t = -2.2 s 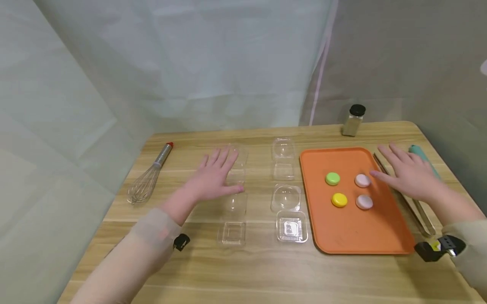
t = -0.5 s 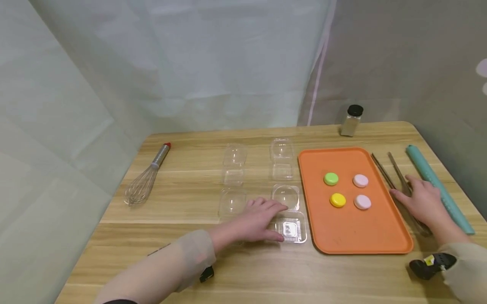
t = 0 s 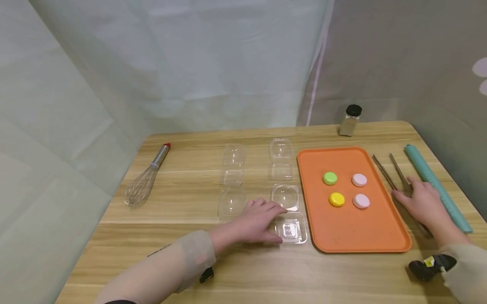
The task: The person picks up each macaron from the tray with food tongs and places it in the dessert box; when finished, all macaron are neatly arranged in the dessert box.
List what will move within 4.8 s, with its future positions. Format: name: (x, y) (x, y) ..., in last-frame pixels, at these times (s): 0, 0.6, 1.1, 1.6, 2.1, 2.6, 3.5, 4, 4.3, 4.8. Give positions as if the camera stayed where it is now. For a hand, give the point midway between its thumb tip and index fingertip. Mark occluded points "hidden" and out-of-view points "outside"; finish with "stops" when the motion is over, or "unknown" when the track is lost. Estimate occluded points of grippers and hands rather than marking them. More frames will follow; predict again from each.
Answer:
metal food tongs: (405, 193) (407, 191) (410, 189) (406, 187) (402, 189) (399, 204) (398, 215) (382, 210) (360, 213) (346, 222)
pink macaron: (361, 201) (361, 201) (361, 201) (361, 201) (361, 201) (361, 201) (362, 201) (342, 199) (318, 205) (300, 219)
right hand: (394, 184) (398, 183) (400, 184) (392, 187) (385, 185) (387, 206) (385, 217) (369, 212) (344, 214) (326, 223)

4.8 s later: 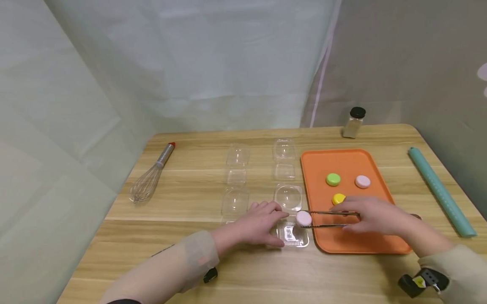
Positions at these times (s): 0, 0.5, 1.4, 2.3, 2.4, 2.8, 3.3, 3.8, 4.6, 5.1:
metal food tongs: (350, 220) (342, 221) (339, 222) (352, 220) (357, 216) (377, 201) (396, 192) (399, 192) (399, 194) (392, 185)
pink macaron: (304, 219) (295, 227) (293, 230) stops
pink macaron: (363, 182) (363, 182) (363, 182) (363, 182) (363, 182) (363, 182) (363, 182) (363, 182) (363, 180) (354, 173)
left hand: (279, 230) (279, 230) (280, 230) (280, 229) (280, 228) (262, 217) (236, 227) (225, 229) stops
right hand: (330, 223) (320, 228) (317, 230) (330, 224) (335, 219) (356, 203) (379, 193) (386, 193) (383, 195) (377, 187)

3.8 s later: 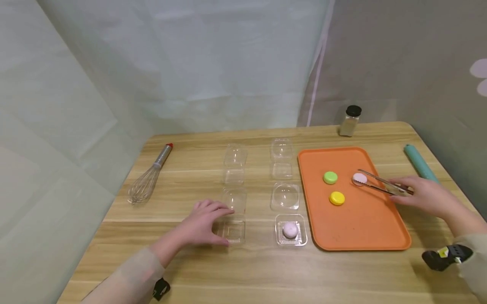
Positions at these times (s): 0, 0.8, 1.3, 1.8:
metal food tongs: (396, 189) (395, 191) (388, 183) (361, 181)
pink macaron: (360, 178) (359, 178) (350, 171) (321, 174)
right hand: (383, 191) (380, 193) (373, 184) (346, 187)

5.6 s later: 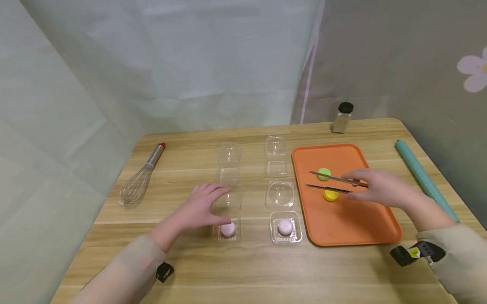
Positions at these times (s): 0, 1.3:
metal food tongs: (358, 187) (375, 196)
left hand: (223, 205) (252, 156)
right hand: (337, 191) (357, 200)

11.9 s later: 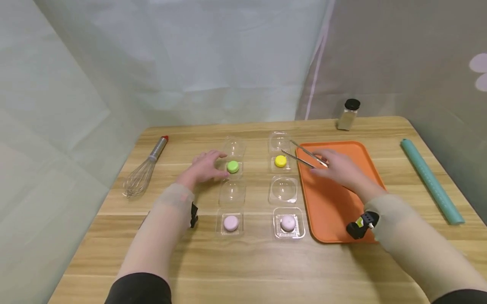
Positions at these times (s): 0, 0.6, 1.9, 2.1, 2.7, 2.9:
metal food tongs: (320, 164) (337, 169) (363, 184) stops
right hand: (303, 163) (321, 165) (345, 171) (343, 171) (343, 165) (337, 162)

